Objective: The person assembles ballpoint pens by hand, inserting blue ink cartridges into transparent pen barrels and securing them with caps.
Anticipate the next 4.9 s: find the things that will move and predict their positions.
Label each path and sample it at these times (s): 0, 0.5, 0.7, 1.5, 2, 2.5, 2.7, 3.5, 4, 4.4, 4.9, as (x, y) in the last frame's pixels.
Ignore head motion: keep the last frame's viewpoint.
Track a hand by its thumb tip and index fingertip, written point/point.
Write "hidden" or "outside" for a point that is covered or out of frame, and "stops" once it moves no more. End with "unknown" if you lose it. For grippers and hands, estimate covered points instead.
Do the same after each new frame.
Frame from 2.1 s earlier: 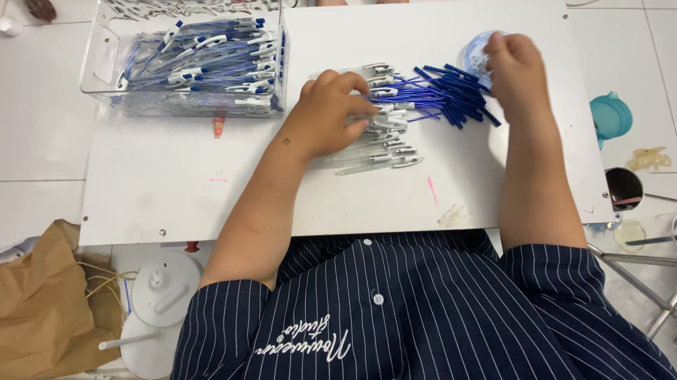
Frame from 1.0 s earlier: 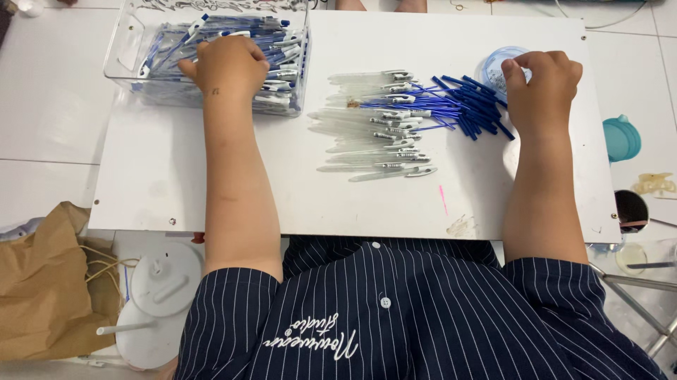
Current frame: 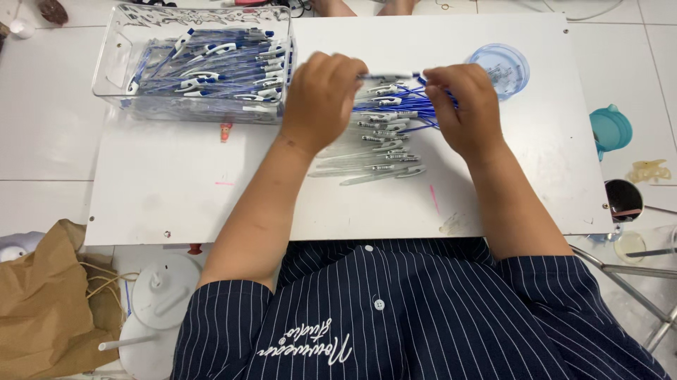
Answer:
clear pen barrel with white clip: (383, 77) (395, 90) (376, 78) (373, 72) (364, 99) (393, 107) (391, 109) (363, 130) (309, 205) (309, 205) (327, 196)
dark blue pen plunger: (420, 77) (433, 72) (438, 70) (450, 71) (463, 84) hidden hidden hidden hidden hidden hidden
thin blue ink cartridge: (372, 77) (384, 91) (401, 73) (408, 77) hidden hidden hidden hidden hidden hidden hidden
left hand: (356, 81)/(360, 80) (351, 99)/(370, 99) (350, 81)/(358, 80) (367, 88)/(362, 75) (352, 107)/(353, 97) (361, 84)/(392, 87) (368, 79)/(386, 90) (331, 137)/(358, 116) (238, 60)/(241, 37) (235, 75)/(249, 78) (241, 71)/(247, 76)
right hand: (431, 86)/(426, 77) (433, 91)/(427, 102) (469, 67)/(463, 83) (482, 68)/(472, 78) (495, 95)/(480, 100) (423, 82)/(398, 106) (425, 78)/(403, 107) (514, 44)/(502, 65) (526, 46)/(523, 59) (400, 107)/(403, 135) (361, 214)/(343, 211)

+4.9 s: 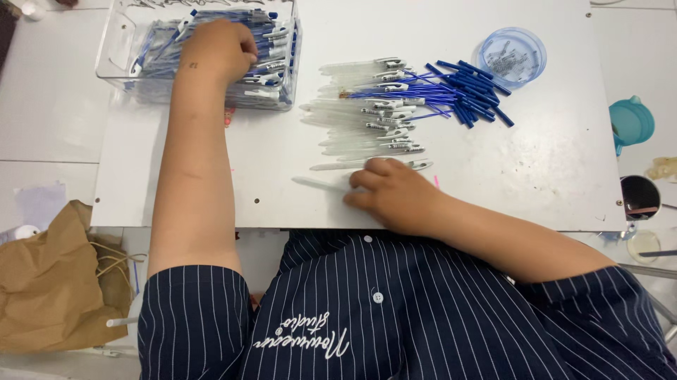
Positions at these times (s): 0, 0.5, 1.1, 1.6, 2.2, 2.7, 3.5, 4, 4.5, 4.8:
clear pen barrel with white clip: (332, 186) (350, 182) stops
clear pen barrel with white clip: hidden (349, 34) (394, 112) (374, 103) (413, 109) (348, 91) (392, 88) (384, 129) hidden hidden
dark blue pen plunger: hidden (384, 15) (429, 108) (513, 83) hidden hidden hidden hidden hidden hidden
left hand: (248, 55)/(254, 60) (319, 47)/(330, 36) (370, 118)/(372, 114) (353, 106)/(355, 104) (365, 98)/(395, 111) (336, 96)/(341, 91) (381, 96)/(378, 110) (393, 134)/(388, 121) (348, 91)/(338, 86) (215, 57)/(207, 41)
right hand: (366, 205)/(347, 201) (435, 89)/(435, 70) (434, 108)/(430, 118) (542, 88)/(534, 93) (435, 114)/(425, 139) (447, 101)/(445, 112) (395, 108)/(395, 85) (427, 96)/(425, 92) (519, 53)/(515, 57) (527, 57)/(518, 60)

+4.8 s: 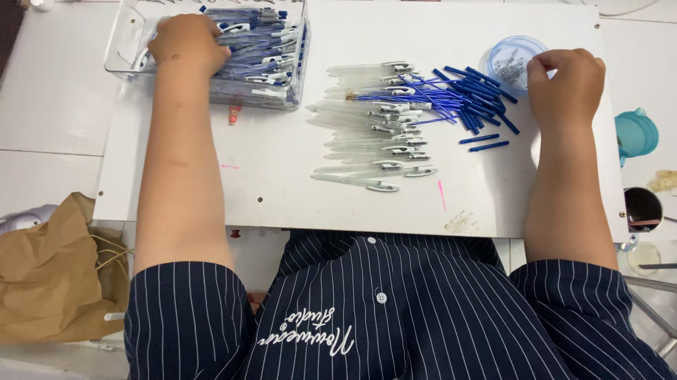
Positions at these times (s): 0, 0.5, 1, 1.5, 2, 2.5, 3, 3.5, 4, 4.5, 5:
clear pen barrel with white clip: hidden (236, 9) (406, 51) (415, 84) (391, 58) (397, 67) (402, 88) (393, 73) (376, 51) (373, 46) (379, 49)
dark blue pen plunger: hidden hidden (470, 67) (498, 59) (518, 54) (489, 88) hidden hidden hidden hidden hidden
thin blue ink cartridge: hidden hidden (385, 46) (397, 85) (377, 61) (387, 68) (396, 85) (433, 85) (459, 67) (469, 60) (425, 83)
left hand: (227, 52)/(219, 36) (235, 13)/(231, 16) (344, 35)/(340, 32) (366, 83)/(368, 103) (345, 64)/(348, 76) (353, 75)/(355, 80) (369, 82)/(376, 76) (348, 66)/(355, 58) (333, 55)/(336, 47) (327, 51)/(329, 41) (333, 54)/(337, 46)
right hand: (538, 62)/(529, 64) (512, 58)/(510, 58) (453, 71)/(446, 60) (477, 68)/(473, 96) (550, 49)/(561, 77) (507, 95)/(505, 111) (446, 79)/(430, 99) (457, 90)/(451, 101) (487, 76)/(480, 83) (500, 70)/(492, 75) (448, 92)/(441, 96)

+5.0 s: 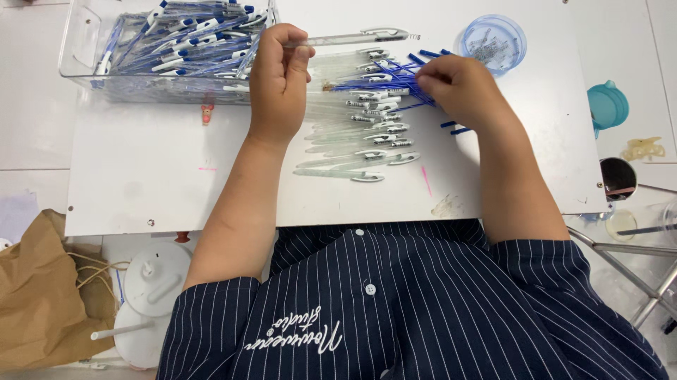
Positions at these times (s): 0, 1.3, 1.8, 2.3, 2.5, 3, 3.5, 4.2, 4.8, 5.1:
clear pen barrel with white clip: hidden hidden hidden (353, 18) (397, 64) (393, 75) (386, 68) (372, 60) (372, 57) (369, 47)
dark blue pen plunger: hidden hidden hidden hidden (438, 53) (443, 54) (447, 56) (463, 74) hidden hidden
thin blue ink cartridge: hidden hidden hidden (341, 23) (383, 67) (379, 77) (379, 70) (429, 42) (455, 41) (441, 46)
left hand: (301, 48)/(304, 38) (346, 101)/(342, 88) (237, 50)/(236, 64) (310, 26)/(320, 32) (351, 71)/(357, 76) (343, 82)/(357, 82) (344, 75)/(352, 80) (337, 64)/(341, 75) (337, 63)/(343, 72) (332, 59)/(337, 64)
right hand: (424, 80)/(417, 84) (506, 41)/(504, 43) (507, 41)/(502, 43) (447, 49)/(444, 33) (450, 51)/(443, 48) (440, 65)/(434, 73) (476, 45)/(479, 70) (488, 75)/(506, 89) (504, 39)/(497, 48) (485, 47)/(477, 55)

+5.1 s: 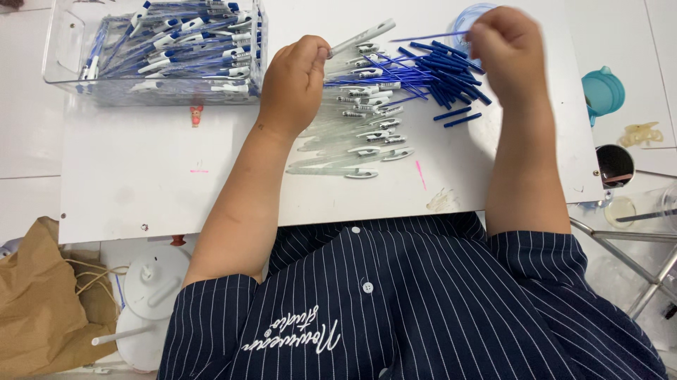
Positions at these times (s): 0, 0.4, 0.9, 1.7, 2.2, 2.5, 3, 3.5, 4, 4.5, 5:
clear pen barrel with white clip: (358, 39) (375, 59) (381, 72) (379, 69) (365, 108) (364, 122) (353, 135) stops
clear pen barrel with white clip: hidden hidden hidden hidden hidden hidden hidden (217, 3) outside (362, 84) (373, 70)
dark blue pen plunger: hidden hidden hidden hidden hidden hidden hidden (233, 5) (298, 37) (383, 77) (422, 66)
left hand: (320, 52)/(326, 58) (338, 63)/(343, 67) (341, 63)/(365, 70) (339, 60)/(365, 62) (346, 99)/(348, 101) (341, 121)/(344, 108) (343, 134)/(347, 114) (220, 8)/outside (294, 6)/(301, 0) (367, 95)/(376, 53) (343, 81)/(353, 75)
right hand: (476, 35)/(469, 43) (424, 47)/(416, 60) (415, 43)/(405, 77) (415, 44)/(409, 82) (490, 24)/(482, 21) (477, 33)/(478, 25) (471, 35)/(473, 26) (479, 28)/(481, 25) (431, 37)/(429, 29) (393, 80)/(386, 76) (415, 61)/(417, 73)

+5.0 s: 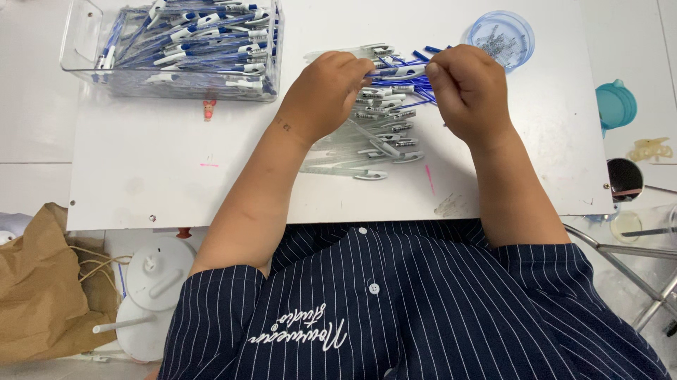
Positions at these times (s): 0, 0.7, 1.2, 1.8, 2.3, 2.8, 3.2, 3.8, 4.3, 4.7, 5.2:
clear pen barrel with white clip: (391, 73) (365, 55) (373, 49) (364, 53) (400, 69) (402, 71) (360, 76) (319, 119) (319, 119) (319, 119) hidden
clear pen barrel with white clip: hidden hidden hidden hidden hidden hidden hidden hidden hidden (322, 0) (385, 73)
dark blue pen plunger: (440, 71) (488, 59) (479, 48) (483, 66) hidden hidden hidden hidden hidden hidden hidden
left hand: (360, 83)/(370, 77) (339, 67)/(344, 67) (352, 63)/(352, 67) (340, 69)/(349, 72) (363, 49)/(390, 47) (377, 44)/(396, 52) (336, 81)/(346, 70) (336, 114)/(340, 86) (232, 43)/(236, 39) (295, 20)/(303, 7) (367, 79)/(371, 78)
right hand: (434, 65)/(435, 78) (524, 60)/(505, 68) (510, 50)/(498, 52) (514, 71)/(500, 77) (456, 40)/(424, 76) (419, 66)/(407, 92) (486, 37)/(484, 33) (511, 28)/(509, 26) (505, 35)/(499, 36) (457, 40)/(453, 33) (418, 68)/(415, 64)

